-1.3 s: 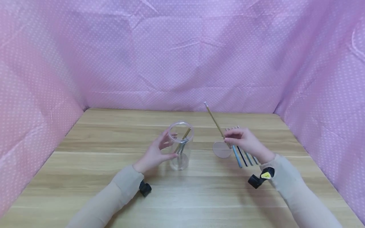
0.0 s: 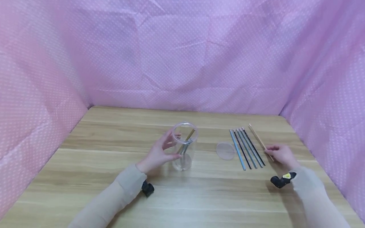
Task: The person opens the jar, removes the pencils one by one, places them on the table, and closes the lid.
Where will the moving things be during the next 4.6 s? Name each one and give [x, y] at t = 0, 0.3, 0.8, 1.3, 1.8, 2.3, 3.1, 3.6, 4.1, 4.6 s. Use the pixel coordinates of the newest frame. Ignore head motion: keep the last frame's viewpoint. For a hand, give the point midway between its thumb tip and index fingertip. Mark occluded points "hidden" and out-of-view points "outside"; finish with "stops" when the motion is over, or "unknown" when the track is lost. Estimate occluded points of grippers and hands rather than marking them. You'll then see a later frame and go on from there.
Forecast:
gold pencil: [261, 141] [258, 141] [259, 142] [256, 140] [254, 140] [253, 141] [248, 138] stops
right hand: [266, 152] [266, 152] [265, 153] [264, 152] [264, 153] [263, 153] [256, 140] [229, 137] [207, 131] [199, 128]

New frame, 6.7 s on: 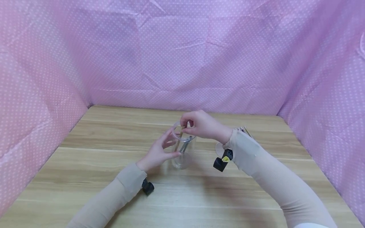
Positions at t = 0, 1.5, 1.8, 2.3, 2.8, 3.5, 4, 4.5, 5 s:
gold pencil: [179, 139] [200, 124] [201, 123] [204, 124] [211, 126] [211, 131] [207, 135] [204, 136] [222, 133]
right hand: [181, 130] [217, 112] [221, 110] [219, 116] [232, 119] [229, 136] [220, 145] [212, 151] [228, 147]

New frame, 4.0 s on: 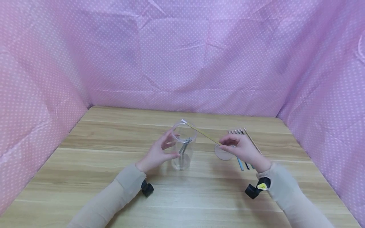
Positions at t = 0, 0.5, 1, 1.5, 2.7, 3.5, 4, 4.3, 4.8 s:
gold pencil: [206, 136] [203, 137] [222, 134] [257, 127] [262, 144] stops
right hand: [220, 146] [212, 152] [227, 148] [260, 139] [268, 155] [266, 155] [267, 155] [268, 151] [259, 145]

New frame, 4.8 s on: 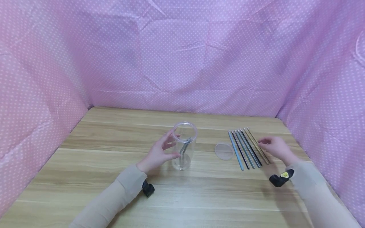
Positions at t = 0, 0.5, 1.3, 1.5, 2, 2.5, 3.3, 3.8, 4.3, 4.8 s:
right hand: [258, 145] [233, 143] [203, 133] [200, 132] [189, 132] [187, 132] [185, 134] [186, 139] [183, 144] [185, 141]

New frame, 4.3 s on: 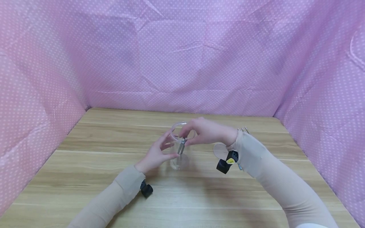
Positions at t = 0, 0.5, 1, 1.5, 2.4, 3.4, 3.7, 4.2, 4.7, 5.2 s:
black patterned pencil: [182, 149] [184, 147] [188, 136] [205, 128] [209, 135] [208, 142] [216, 142] [255, 137] [270, 143] [264, 143]
right hand: [181, 143] [183, 141] [192, 125] [216, 119] [226, 141] [212, 157] [220, 157] [257, 149] [274, 155] [268, 153]

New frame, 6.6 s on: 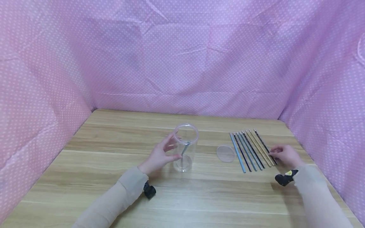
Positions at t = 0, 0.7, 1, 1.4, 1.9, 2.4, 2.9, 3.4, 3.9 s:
black patterned pencil: [266, 148] [259, 139] stops
right hand: [272, 155] [261, 143] [244, 144] [225, 143] [209, 135] [196, 131] [186, 139] [185, 142] [182, 147]

